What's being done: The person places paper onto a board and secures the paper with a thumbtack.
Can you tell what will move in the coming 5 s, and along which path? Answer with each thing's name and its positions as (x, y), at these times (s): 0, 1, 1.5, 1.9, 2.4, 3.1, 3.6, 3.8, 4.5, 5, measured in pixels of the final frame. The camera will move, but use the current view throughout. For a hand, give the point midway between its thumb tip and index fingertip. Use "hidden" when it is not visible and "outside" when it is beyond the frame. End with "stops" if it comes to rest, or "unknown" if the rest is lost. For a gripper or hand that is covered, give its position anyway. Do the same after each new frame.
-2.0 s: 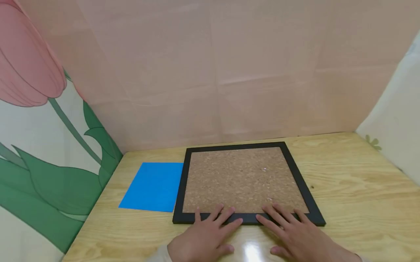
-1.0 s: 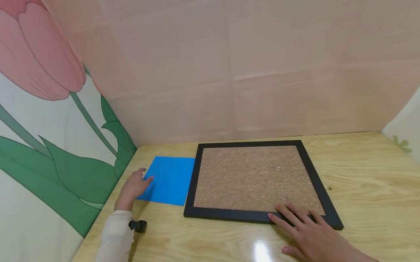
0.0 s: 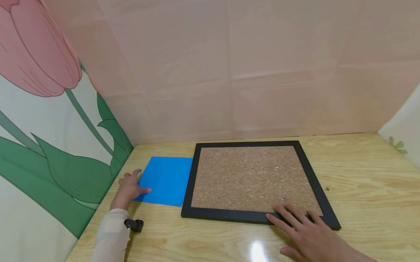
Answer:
blue square paper: (165, 180) (165, 179) (164, 179) (164, 180) (161, 179) (156, 176) (152, 169) (150, 166) (149, 156) (160, 165)
left hand: (155, 179) (156, 180) (153, 177) (151, 178) (145, 172) (139, 167) (132, 164) (129, 163) (130, 162) (143, 165)

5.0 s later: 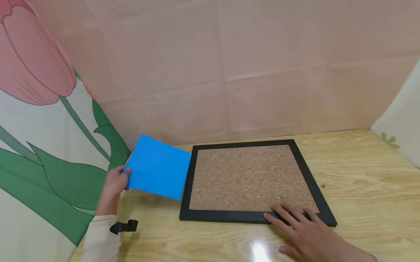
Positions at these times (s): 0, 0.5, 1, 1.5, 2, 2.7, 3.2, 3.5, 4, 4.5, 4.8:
blue square paper: (157, 168) (170, 175) (184, 180) (205, 173) (233, 177) (234, 179) stops
left hand: (141, 169) (154, 173) (169, 179) (190, 179) (216, 182) (219, 183) (217, 181) (216, 182) (217, 182) (206, 173) (230, 187)

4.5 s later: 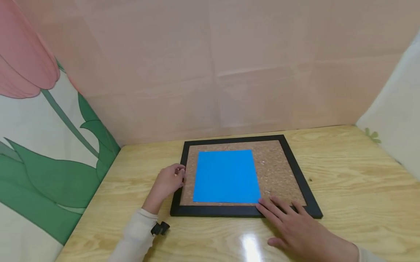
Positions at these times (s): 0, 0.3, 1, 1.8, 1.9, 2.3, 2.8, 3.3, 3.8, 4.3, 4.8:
left hand: (197, 170) (221, 183) unknown
right hand: (270, 224) (269, 224) (269, 224) (330, 161) (332, 163) (323, 179) stops

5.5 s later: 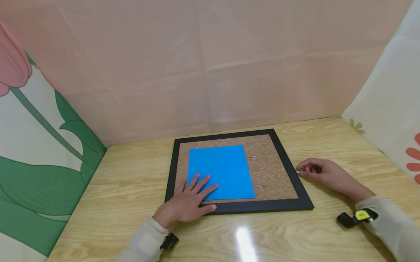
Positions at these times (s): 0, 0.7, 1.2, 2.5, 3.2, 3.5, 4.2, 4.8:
small metal thumbtack: (298, 172) (298, 172) (298, 172) (301, 164) (301, 165) (300, 163) (303, 162) hidden
right hand: (310, 171) (309, 172) (309, 172) (313, 164) (312, 164) (312, 163) (315, 162) unknown

